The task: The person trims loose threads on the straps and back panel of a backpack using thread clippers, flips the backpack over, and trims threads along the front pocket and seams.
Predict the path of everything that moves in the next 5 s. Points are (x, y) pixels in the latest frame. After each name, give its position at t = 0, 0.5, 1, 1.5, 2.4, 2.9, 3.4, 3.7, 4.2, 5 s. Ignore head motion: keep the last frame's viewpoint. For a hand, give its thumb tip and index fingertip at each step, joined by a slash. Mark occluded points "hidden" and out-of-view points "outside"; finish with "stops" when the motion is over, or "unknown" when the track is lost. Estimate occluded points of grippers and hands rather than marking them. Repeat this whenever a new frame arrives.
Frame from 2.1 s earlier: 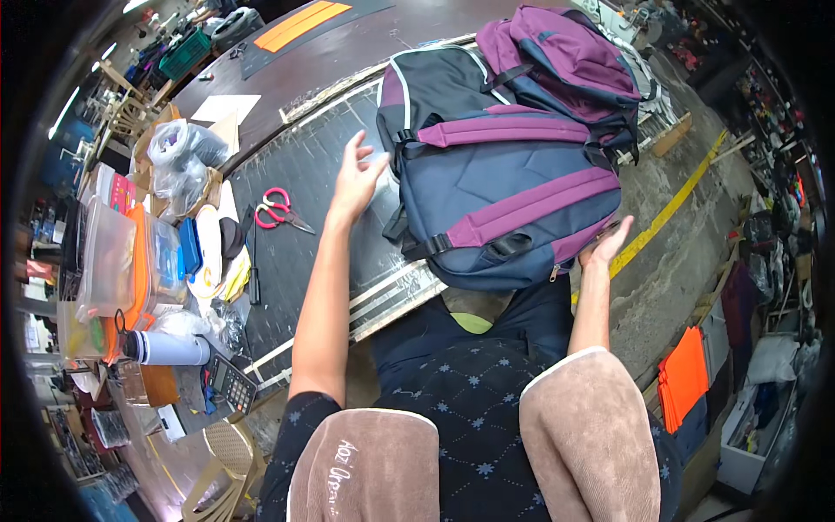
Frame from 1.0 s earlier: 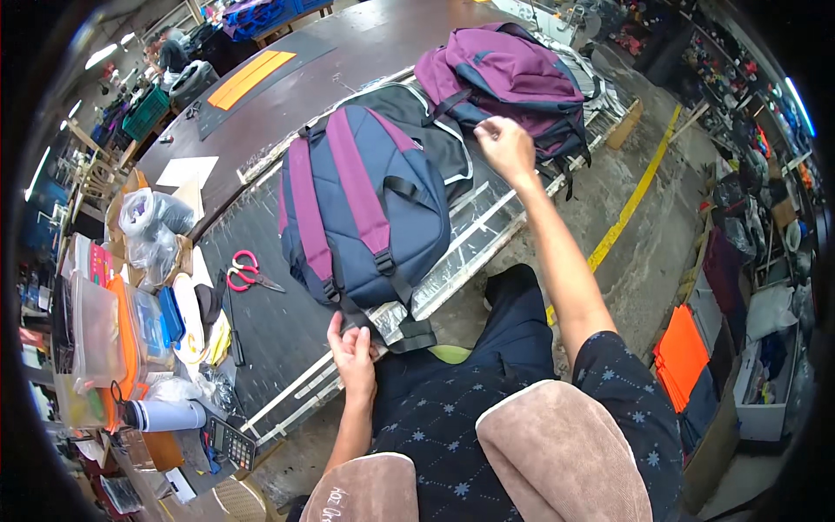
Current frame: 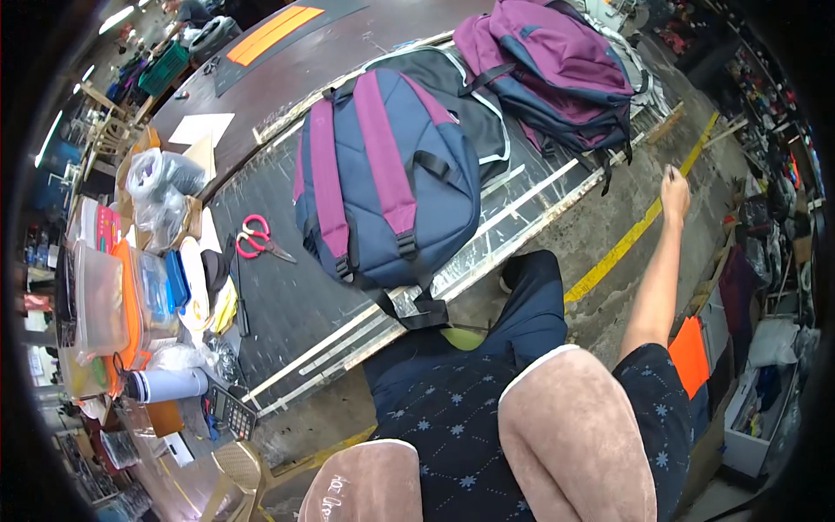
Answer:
navy backpack with purple straps: (388, 180) (388, 180) (388, 180) (378, 183) (368, 190) (374, 198) (368, 203) stops
small thread clippers: (672, 174) (599, 215) (447, 291) hidden hidden (476, 226) (469, 234) (465, 240) (457, 248) (443, 262)
left hand: (387, 440)/(387, 446) (371, 393)/(373, 384) (421, 319)/(414, 299) (428, 300)/(427, 288) (422, 243)/(428, 222) (433, 239)/(437, 226) (435, 252)/(432, 241) (429, 258)/(424, 256) (411, 250)/(411, 250) (415, 248)/(413, 246)
right hand: (655, 160)/(660, 159) (507, 253)/(508, 250) (426, 290)/(429, 287) (464, 202)/(472, 197) (443, 203)/(454, 205) (456, 224)/(461, 239) (445, 235)/(445, 243) (438, 240)/(436, 247) (434, 244)/(437, 244) (435, 268)/(439, 254)

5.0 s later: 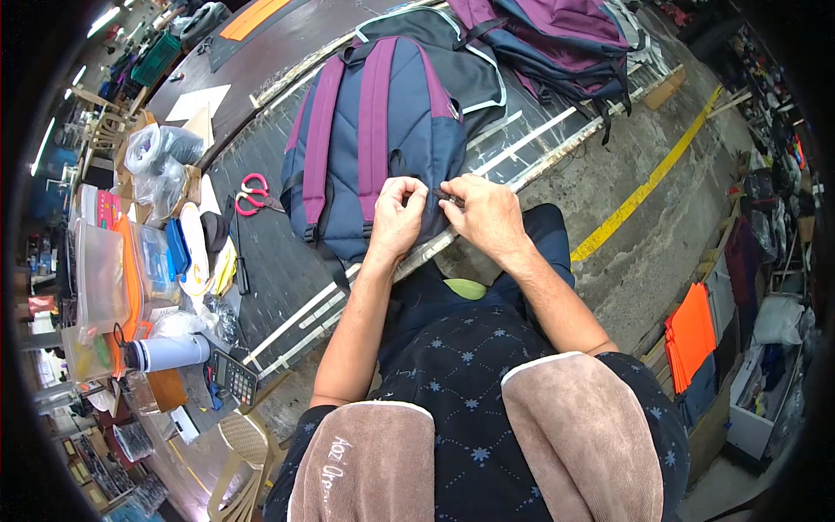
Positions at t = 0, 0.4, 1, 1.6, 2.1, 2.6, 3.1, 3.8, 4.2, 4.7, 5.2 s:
small thread clippers: (450, 198) (442, 196) (443, 198) (463, 154) (458, 149) (456, 151) (461, 153) (465, 156) (459, 161) (463, 167) (455, 172)
left hand: (422, 188)/(420, 186) (424, 188)/(424, 191) (425, 189)/(424, 191) (404, 156)/(409, 168) (427, 155)/(425, 148) (434, 156)/(428, 155) (433, 159)/(430, 150) (441, 161)/(436, 159) (427, 157)/(427, 164) stops
right hand: (442, 204)/(446, 190) (443, 199)/(448, 196) (446, 203)/(450, 199) (445, 160)/(461, 153) (443, 154)/(444, 164) (444, 158)/(439, 161) (444, 160)/(442, 164) (446, 161)/(446, 164) (444, 164)/(444, 167) (453, 169)/(462, 155) (445, 174)/(450, 163)

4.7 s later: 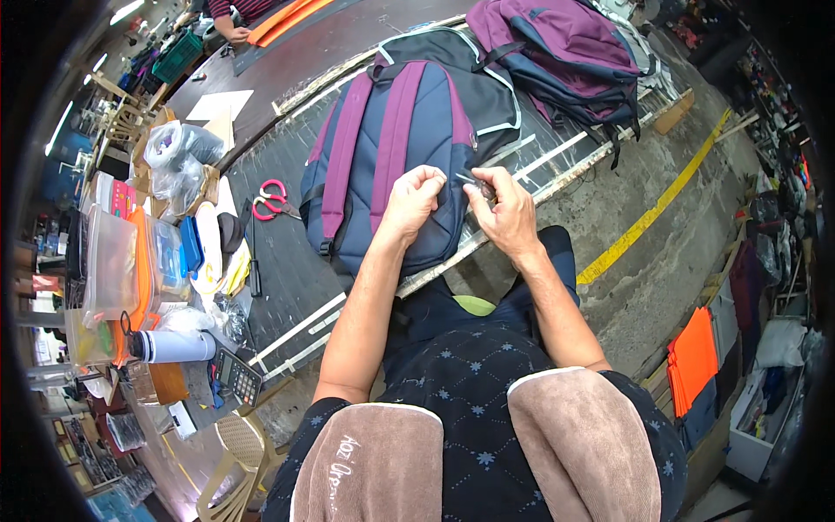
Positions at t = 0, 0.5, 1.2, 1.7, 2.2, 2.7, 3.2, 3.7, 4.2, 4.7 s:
navy backpack with purple straps: (388, 164) (391, 163) (398, 167) (398, 166) (410, 164) (410, 164) (413, 166) stops
small thread clippers: (479, 187) (470, 191) (465, 222) (485, 209) (511, 193) (404, 203) (586, 169) (546, 192) (491, 224) (512, 221)
left hand: (442, 178)/(446, 179) (445, 177)/(448, 178) (326, 174)/(338, 187) (376, 209)/(368, 199) (240, 237)/(245, 245) (376, 230)/(351, 212) (426, 305)/(419, 306) (418, 271)/(409, 279) (429, 281)/(445, 270) (447, 253)/(454, 247)
right hand: (469, 188)/(478, 175) (461, 192)/(466, 182) (433, 234)/(462, 206) (474, 210)/(482, 198) (498, 193)/(507, 182) (409, 203)/(401, 189) (579, 173)/(575, 173) (459, 280)/(465, 263) (470, 218)/(471, 232) (472, 226)/(472, 224)

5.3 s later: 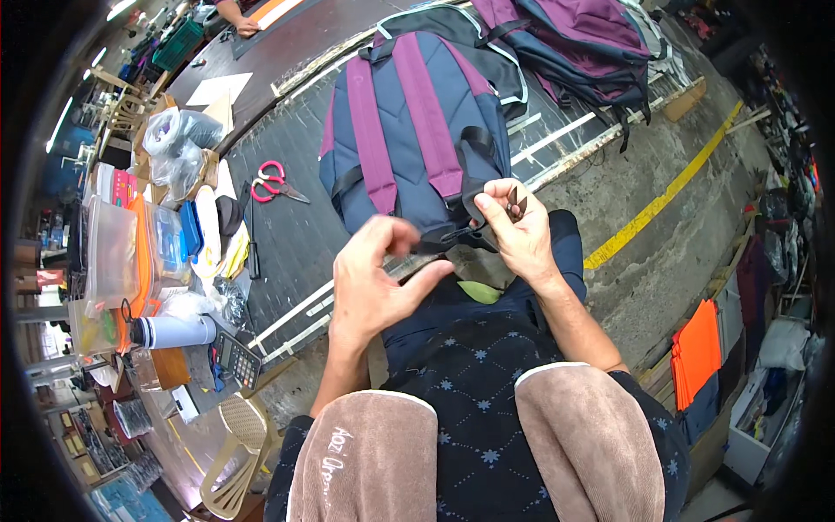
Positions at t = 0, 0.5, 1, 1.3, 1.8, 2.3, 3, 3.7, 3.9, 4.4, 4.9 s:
small thread clippers: (517, 205) (511, 206) (507, 217) (502, 218) (498, 208) (497, 199) (463, 214) (499, 209) (486, 220) (485, 205) (475, 206)
left hand: (445, 268)/(411, 245) (441, 217)/(462, 218) (434, 212)/(445, 200) (434, 217)/(434, 188) (439, 222)/(457, 196) (450, 232)/(466, 204) (452, 231)/(470, 199) (446, 228)/(430, 155) (441, 214)/(419, 146) (424, 189)/(424, 207) (430, 189)/(427, 213)
right hand: (478, 199)/(477, 197) (469, 204)/(467, 200) (464, 222)/(474, 221) (468, 225)/(475, 224) (472, 215)/(478, 211) (487, 207)/(489, 190) (486, 225)/(480, 214) (473, 223)/(476, 198) (456, 233)/(457, 221) (465, 203)/(465, 195) (463, 209)/(469, 196)

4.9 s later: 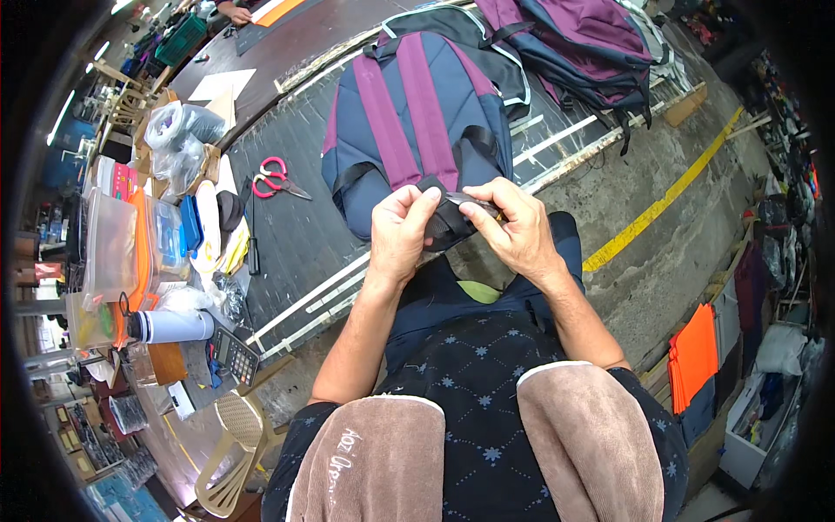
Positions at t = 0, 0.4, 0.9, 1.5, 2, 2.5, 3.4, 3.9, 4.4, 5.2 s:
small thread clippers: (478, 205) (495, 188) (489, 202) (483, 205) (499, 197) (482, 215) (460, 191) (474, 200) (476, 215) (468, 227)
left hand: (433, 187)/(429, 211) (433, 191)/(430, 208) (432, 219)/(438, 211) (437, 224)/(446, 214) (441, 221)/(437, 197) (434, 219)/(414, 168) (440, 208)/(431, 182) (423, 199)/(424, 193) (426, 218)/(424, 223) (437, 237)/(430, 241)
right hand: (466, 208)/(471, 195) (481, 194)/(483, 187) (475, 206)/(478, 199) (469, 208)/(475, 204) (477, 205)/(480, 186) (452, 224)/(447, 200) (450, 194)/(442, 195) (451, 202)/(458, 183) (459, 221)/(465, 201) (459, 236)/(462, 220)

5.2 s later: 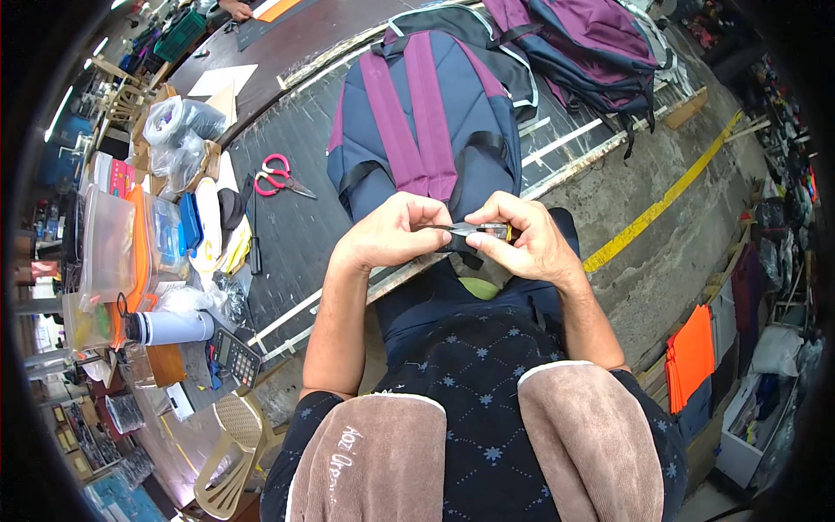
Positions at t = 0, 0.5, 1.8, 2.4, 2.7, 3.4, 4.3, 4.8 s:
navy backpack with purple straps: (424, 136) (431, 139) (421, 136) (423, 141) (420, 146) (426, 148) (417, 150) (415, 151)
small thread clippers: (480, 230) (522, 179) (484, 202) (462, 168) (461, 179) hidden (382, 163) (400, 162)
left hand: (449, 239)/(442, 243) (335, 153)/(329, 143) (431, 215)/(361, 170) (430, 220)/(378, 168) (298, 209)/(281, 197) (318, 213)/(333, 204) (341, 193)/(347, 175) (353, 198)/(356, 179)
right hand: (472, 238)/(474, 222) (511, 194)/(517, 176) (461, 203)/(471, 210) (445, 167)/(437, 177) (442, 182)/(438, 184) (450, 185)/(449, 176) (361, 176)/(365, 159) (383, 171)/(384, 159)

